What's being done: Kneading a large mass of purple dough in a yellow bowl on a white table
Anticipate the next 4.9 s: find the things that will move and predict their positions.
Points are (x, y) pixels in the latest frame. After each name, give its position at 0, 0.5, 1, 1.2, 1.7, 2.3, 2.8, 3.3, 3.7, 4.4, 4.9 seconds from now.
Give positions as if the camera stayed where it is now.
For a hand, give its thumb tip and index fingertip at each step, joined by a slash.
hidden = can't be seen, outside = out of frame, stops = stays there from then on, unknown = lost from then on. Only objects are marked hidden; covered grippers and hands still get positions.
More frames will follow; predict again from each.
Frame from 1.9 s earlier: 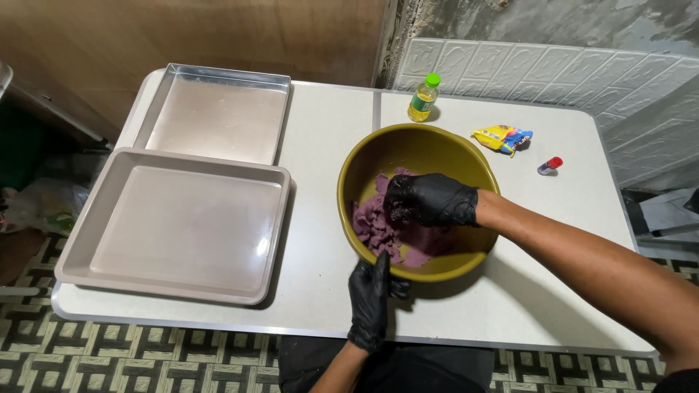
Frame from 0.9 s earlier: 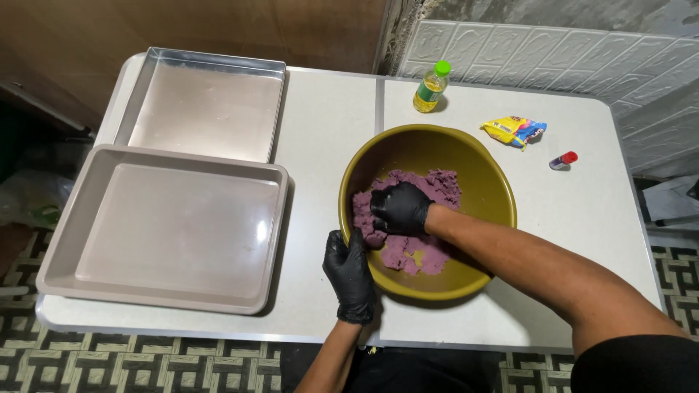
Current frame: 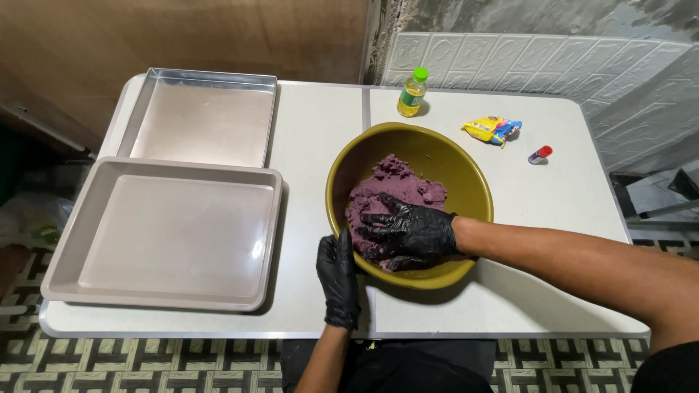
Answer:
yellow plastic bowl: (410, 205) (409, 194) (413, 193) (414, 199) (417, 202) (413, 195) (419, 205) (426, 205) (422, 194) (415, 185) (425, 191)
left hand: (345, 235)/(342, 258) (354, 229)/(355, 230) (367, 229)/(362, 244) (388, 242)/(388, 246) (340, 199)/(334, 212) (352, 218)/(351, 230) (356, 229)/(359, 248) (375, 251)/(397, 274) (358, 208)/(355, 216) (358, 219)/(359, 229) (391, 235)/(389, 232)
right hand: (387, 266)/(370, 256) (367, 216)/(366, 220) (352, 201)/(349, 171) (385, 213)/(361, 164) (390, 232)/(373, 211) (373, 216)/(359, 206) (375, 210)/(368, 194) (398, 233)/(382, 226) (385, 234)/(363, 219) (376, 202)/(364, 183) (408, 186)/(384, 157)

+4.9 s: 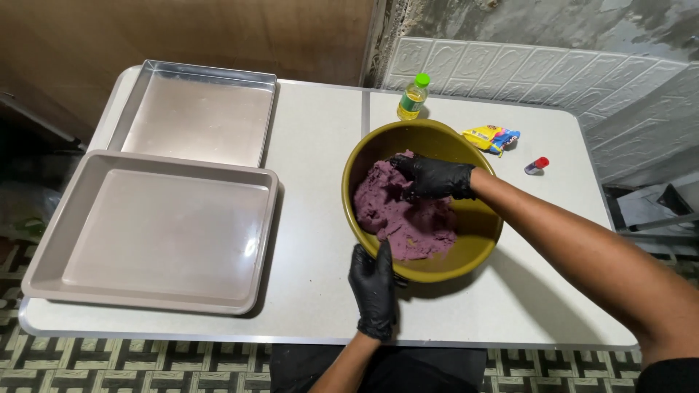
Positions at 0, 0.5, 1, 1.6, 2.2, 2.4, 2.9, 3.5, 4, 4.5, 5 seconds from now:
purple dough: (401, 211) (410, 209) (408, 208) (410, 219) (410, 217) (410, 220) (414, 216) (415, 227) (418, 229) (418, 227) (419, 235)
left hand: (386, 244)/(384, 240) (362, 206)/(352, 222) (367, 220)/(366, 228) (364, 213)/(360, 226) (363, 205)/(362, 186) (363, 206)/(363, 184) (359, 200)/(354, 179) stops
right hand: (405, 194)/(381, 163) (387, 262)/(362, 231) (378, 212)/(365, 197) (380, 226)/(362, 196) (407, 171)/(402, 174) (396, 178)/(391, 176) (359, 223)/(363, 218) (415, 196)/(411, 189) (372, 214)/(379, 211) (419, 260)/(404, 237) (419, 202)/(410, 183)

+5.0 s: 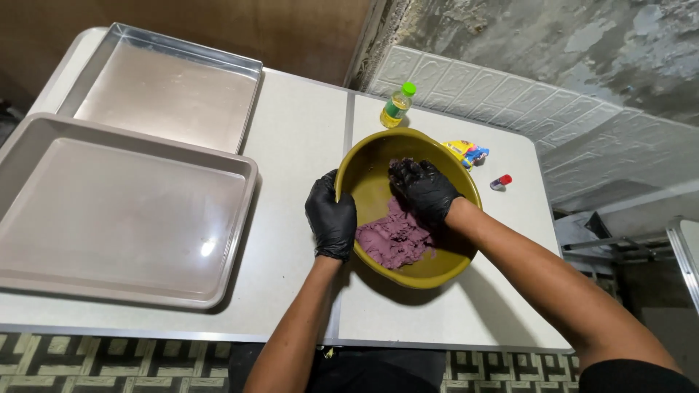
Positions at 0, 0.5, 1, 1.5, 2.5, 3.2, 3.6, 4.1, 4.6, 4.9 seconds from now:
yellow plastic bowl: (408, 207) (410, 205) (409, 202) (408, 203) (409, 190) (409, 189) (411, 188) (418, 193) (415, 228) (415, 239)
purple dough: (396, 235) (400, 230) (397, 227) (400, 232) (394, 222) (400, 222) (399, 220) (395, 225) (378, 255) (379, 262)
left hand: (343, 194)/(342, 172) (348, 193)/(346, 171) (346, 194)/(343, 171) (344, 190)/(339, 170) (345, 189)/(341, 166) (347, 186)/(343, 164) (348, 182)/(345, 160) (349, 187)/(348, 164) (351, 185)/(355, 166) (359, 188)/(366, 169)
right hand: (400, 202)/(392, 183) (404, 208)/(399, 187) (404, 205)/(400, 186) (394, 199)/(401, 202) (403, 193)/(400, 184) (403, 195)/(392, 188) (408, 195)/(401, 179) (404, 226)/(394, 180) (360, 264)/(368, 225) (358, 269)/(361, 236)

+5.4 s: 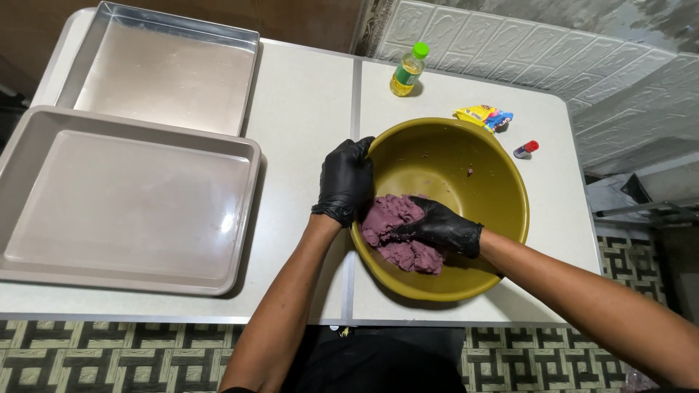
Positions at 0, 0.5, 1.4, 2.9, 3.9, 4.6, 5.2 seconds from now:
yellow plastic bowl: (439, 210) (428, 212) (429, 199) (426, 258) (430, 262) (429, 253) (429, 254)
purple dough: (400, 233) (386, 236) (380, 212) (377, 278) (386, 274) (381, 270) (374, 265)
left hand: (368, 161)/(374, 140) (364, 157)/(372, 138) (363, 180)/(353, 169) (357, 194)/(356, 185) (365, 200)/(365, 190) (357, 196)/(356, 189) (354, 197)/(353, 191)
right hand: (374, 247)/(386, 207) (415, 278)/(389, 227) (378, 243)/(353, 222) (372, 283)/(369, 249) (411, 226)/(394, 213) (378, 317)/(348, 262) (370, 275)/(347, 250)

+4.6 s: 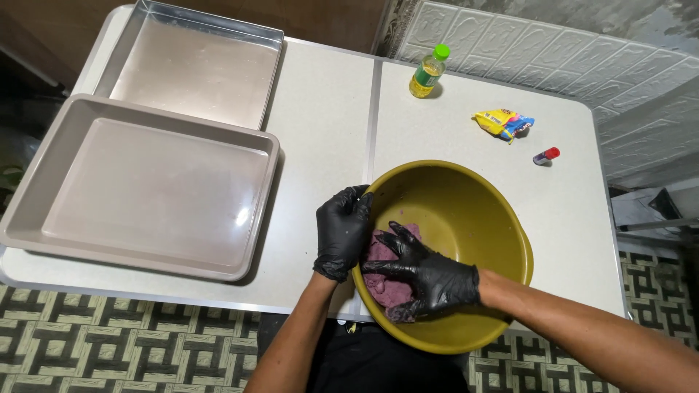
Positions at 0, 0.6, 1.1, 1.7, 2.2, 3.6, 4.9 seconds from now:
yellow plastic bowl: (441, 255) (441, 256) (439, 246) (429, 228) (426, 227) (437, 242) (440, 228)
purple dough: (392, 270) (385, 265) (396, 249) (404, 256) (388, 246) (383, 260) (380, 238)
left hand: (371, 194)/(371, 188) (369, 195)/(368, 190) (365, 190)/(366, 183) (350, 178)/(351, 173) (347, 182)/(348, 175) (377, 229)/(367, 207) (366, 220)/(364, 202)
right hand: (386, 316)/(360, 259) (381, 275)/(359, 248) (384, 255)/(383, 218) (407, 289)/(394, 271) (400, 271)/(370, 239) (376, 285)/(354, 269) (376, 254)/(360, 253)

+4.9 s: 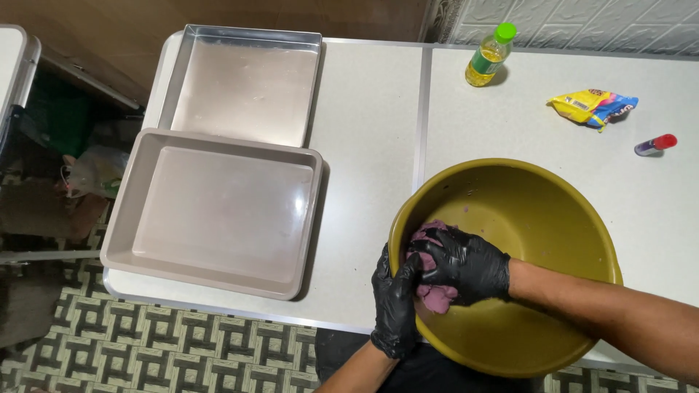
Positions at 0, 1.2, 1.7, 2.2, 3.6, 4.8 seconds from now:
yellow plastic bowl: (505, 266) (494, 246) (474, 224) (478, 227) (481, 234) (488, 237)
purple dough: (434, 265) (461, 237) (441, 206) (445, 208) (454, 206) (449, 227)
left hand: (416, 256)/(414, 230) (422, 238)/(411, 221) (412, 226)/(386, 212) (412, 227)/(387, 213) (406, 238)/(391, 220) (420, 241)/(394, 222)
right hand: (430, 283)/(412, 281) (468, 308)/(427, 277) (417, 235)/(416, 210) (430, 259)/(413, 228) (426, 207)/(422, 172) (450, 265)/(426, 243)

